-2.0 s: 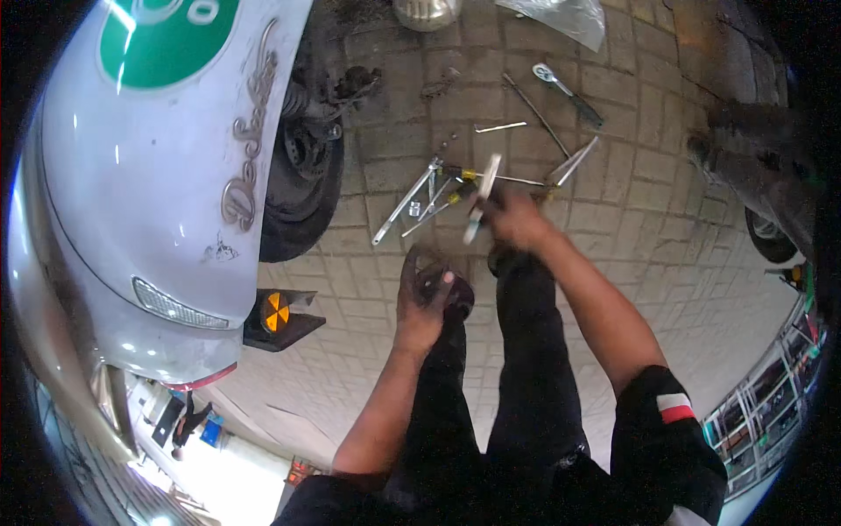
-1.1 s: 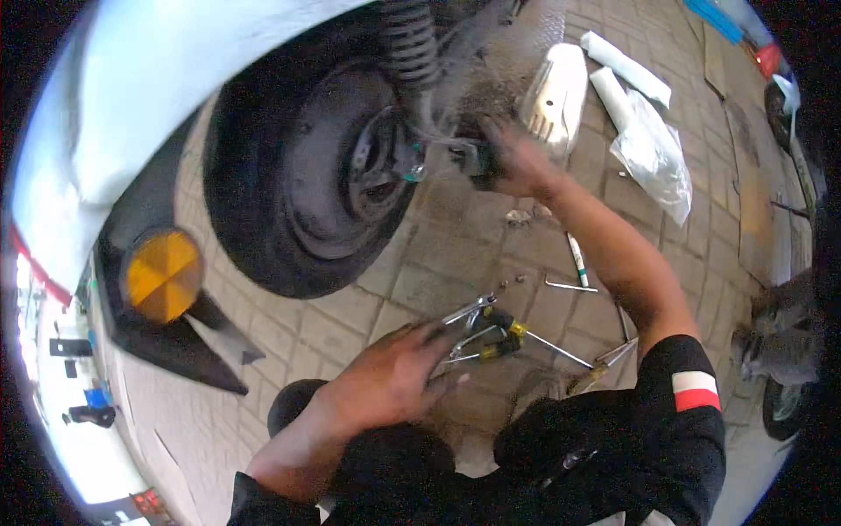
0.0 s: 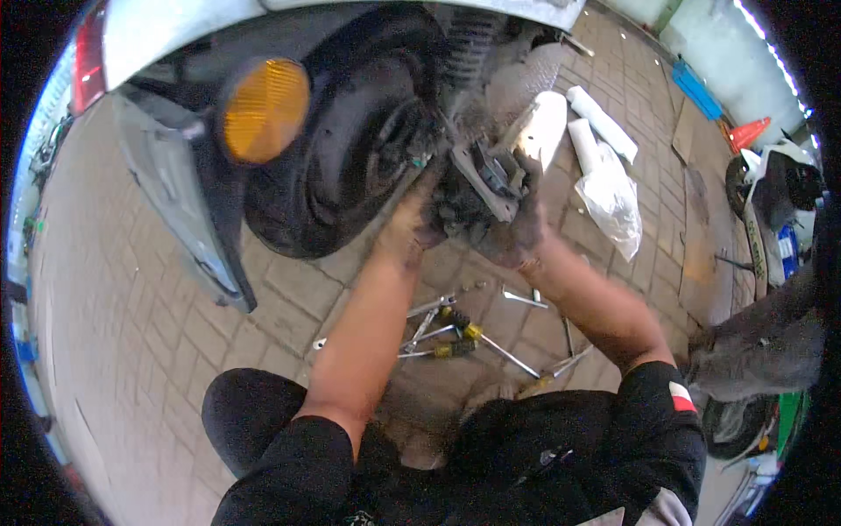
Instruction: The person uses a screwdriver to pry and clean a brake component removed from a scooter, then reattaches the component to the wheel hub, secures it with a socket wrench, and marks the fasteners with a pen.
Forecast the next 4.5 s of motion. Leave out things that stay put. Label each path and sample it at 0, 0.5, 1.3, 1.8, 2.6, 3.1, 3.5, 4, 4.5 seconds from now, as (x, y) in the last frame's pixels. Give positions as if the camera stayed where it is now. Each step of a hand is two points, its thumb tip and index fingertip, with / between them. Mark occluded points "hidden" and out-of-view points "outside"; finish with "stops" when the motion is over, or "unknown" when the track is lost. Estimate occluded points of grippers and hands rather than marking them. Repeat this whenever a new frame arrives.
black brake caliper with bracket: (478, 187) (494, 175) (521, 154) (490, 126) (484, 134) (492, 135) (484, 132) (486, 131) (473, 131)
long screwdriver with yellow and black handle: (494, 346) (494, 346) (550, 324) (655, 287) (610, 290) (590, 298) (598, 301) (610, 299) (615, 295)
left hand: (440, 155)/(460, 144) (423, 106)/(480, 101) (479, 107)/(518, 109) (456, 82)/(490, 74) (451, 89)/(469, 92) (457, 91)/(486, 84) (454, 89)/(478, 81) (443, 90)/(471, 92) (442, 89)/(457, 89)
right hand: (528, 152)/(465, 153) (530, 322)/(532, 314) (548, 300)/(555, 277) (678, 392)/(690, 353) (647, 408)/(660, 373) (587, 422)/(622, 375) (590, 424)/(628, 377) (607, 424)/(641, 373) (617, 426)/(651, 375)

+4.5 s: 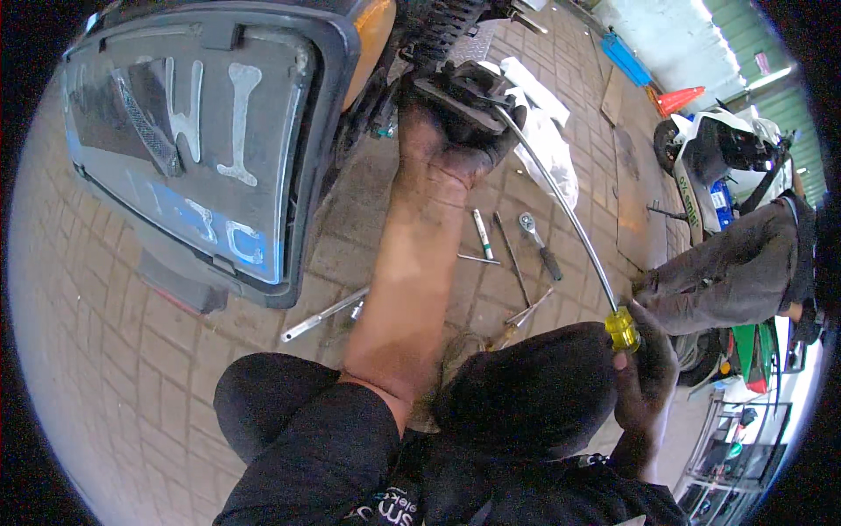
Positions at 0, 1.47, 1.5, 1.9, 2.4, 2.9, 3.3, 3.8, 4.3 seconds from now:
black brake caliper with bracket: (461, 105) (487, 115) (488, 116) (489, 115) (489, 116) (493, 115) (486, 141) (481, 144) (463, 122)
long screwdriver with yellow and black handle: (589, 247) (589, 251) (589, 251) (594, 250) (584, 258) (574, 258) (611, 257) (603, 225) (602, 225)
left hand: (432, 63)/(451, 65) (448, 75)/(473, 84) (449, 75)/(474, 83) (440, 81)/(478, 84) (448, 86)/(478, 85) (448, 91)/(481, 87) (470, 104)/(485, 109) (475, 115)/(485, 122) (426, 81)/(471, 78)
right hand: (618, 352)/(631, 309) (621, 356)/(631, 317) (622, 356)/(632, 317) (635, 352)/(642, 312) (620, 361)/(624, 327) (600, 365)/(615, 326) (650, 354)/(653, 316) (632, 331)/(644, 298) (620, 330)/(635, 302)

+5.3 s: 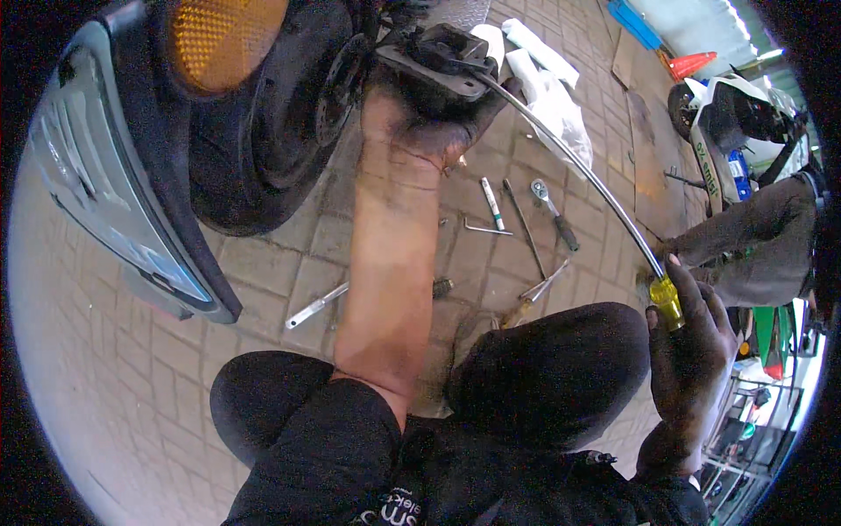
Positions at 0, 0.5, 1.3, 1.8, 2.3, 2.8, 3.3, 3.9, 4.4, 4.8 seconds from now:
black brake caliper with bracket: (438, 68) (431, 70) (437, 72) (427, 58) (424, 68) (465, 81) (491, 88) (490, 91) (479, 97) (476, 98)
long screwdriver with yellow and black handle: (607, 197) (607, 191) (609, 191) (610, 178) (609, 173) (590, 223) (600, 222) (567, 218) (534, 214) (513, 210)
left hand: (397, 30)/(421, 26) (392, 33)/(425, 26) (396, 34)/(437, 23) (386, 35)/(437, 19) (379, 38)/(435, 18) (418, 38)/(459, 31) (455, 58)/(479, 53) (476, 75)/(487, 84) (483, 83)/(486, 94) (489, 77)/(489, 93)
right hand: (663, 320)/(674, 258) (666, 309)/(675, 248) (654, 304)/(668, 250) (667, 305)/(670, 251) (675, 288)/(673, 242) (623, 332)/(634, 283) (633, 337)/(642, 298) (601, 335)/(609, 278) (540, 331)/(553, 270) (513, 309)/(530, 251)

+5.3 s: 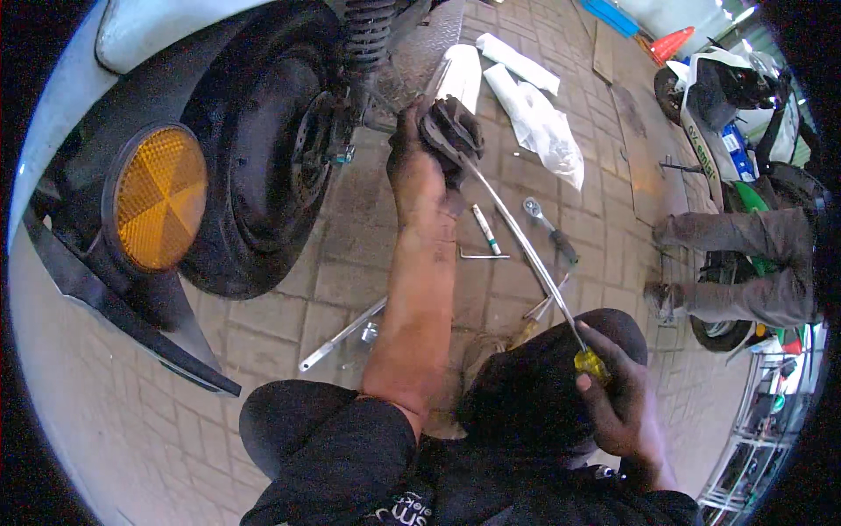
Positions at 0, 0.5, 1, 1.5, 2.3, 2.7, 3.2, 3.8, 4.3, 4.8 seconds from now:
black brake caliper with bracket: (448, 131) (452, 132) (452, 136) (446, 145) (445, 145) (437, 146) (429, 150) (449, 141) (452, 135) (445, 131)
long screwdriver with yellow and black handle: (540, 270) (529, 265) (525, 264) (524, 266) (516, 263) (511, 265) (503, 267) (533, 311) (378, 401) (474, 365)
left hand: (408, 107)/(434, 103) (414, 105)/(441, 102) (427, 111)/(445, 116) (434, 120)/(444, 121) (434, 124)/(437, 125) (435, 127)/(434, 125) (430, 134)/(421, 128) (416, 111)/(444, 109) (415, 98)/(436, 102) (416, 103)/(433, 103)
right hand: (586, 378)/(588, 326) (565, 375)/(570, 325) (552, 370)/(558, 318) (557, 369)/(558, 317) (548, 368)/(548, 314) (544, 364)/(544, 319) (533, 365)/(531, 321) (554, 511)/(554, 438) outside/(590, 458) outside/(576, 457)

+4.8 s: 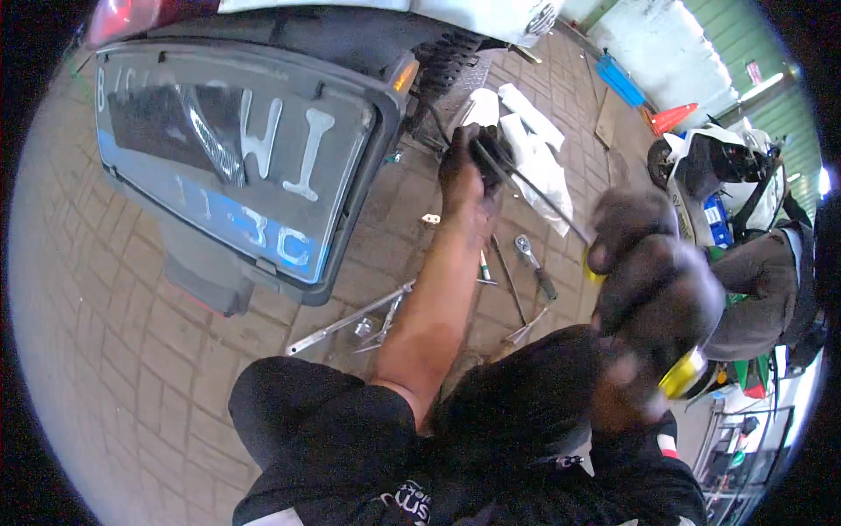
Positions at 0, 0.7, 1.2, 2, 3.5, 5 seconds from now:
black brake caliper with bracket: (488, 156) (491, 163) (486, 171) (474, 160) hidden (396, 124)
long screwdriver with yellow and black handle: (581, 237) (556, 241) (552, 239) (524, 273) hidden hidden
left hand: (472, 129)/(483, 133) (476, 138)/(484, 137) (479, 147)/(484, 147) (440, 119)/(472, 124) (420, 156)/(424, 132) (407, 144)/(425, 124)
right hand: (608, 377)/(624, 310) (556, 353)/(569, 304) (571, 357)/(570, 304) (518, 306)/(533, 292) (419, 126)/(423, 95) (422, 130)/(413, 104)

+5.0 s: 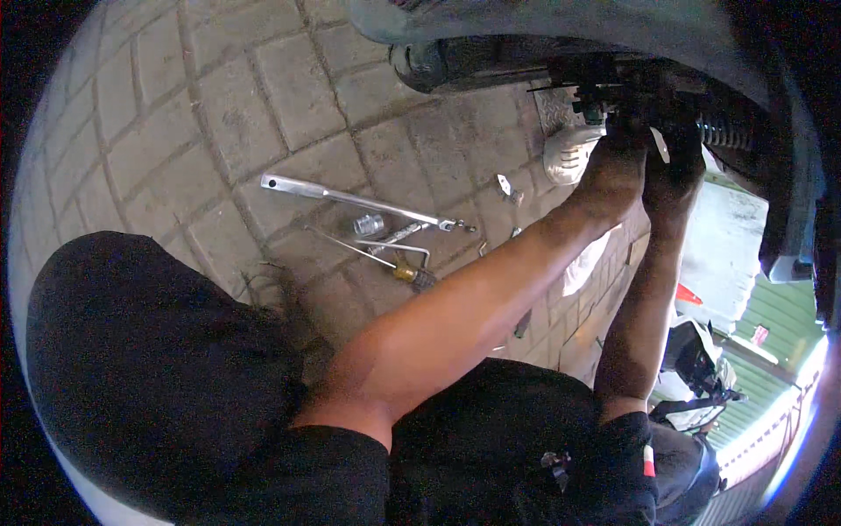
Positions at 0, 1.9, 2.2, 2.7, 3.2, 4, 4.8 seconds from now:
black brake caliper with bracket: (636, 103) (608, 56) (592, 23) (613, 60) (613, 58) (627, 86) (627, 92)
small metal bolt: hidden (495, 232) (495, 232) (494, 230) (603, 184) (648, 109) (643, 100)
left hand: (639, 129)/(650, 131) (622, 73)/(624, 23) (616, 35)/outside (614, 74)/(630, 35) (613, 67)/(640, 39) (631, 98)/(655, 62) (652, 107)/(649, 62)
right hand: (648, 132)/(663, 110) (463, 245)/(466, 219) (407, 246)/(403, 244) (470, 232)/(473, 218) (568, 181)/(567, 162) (622, 107)/(631, 92) (618, 95)/(630, 82)

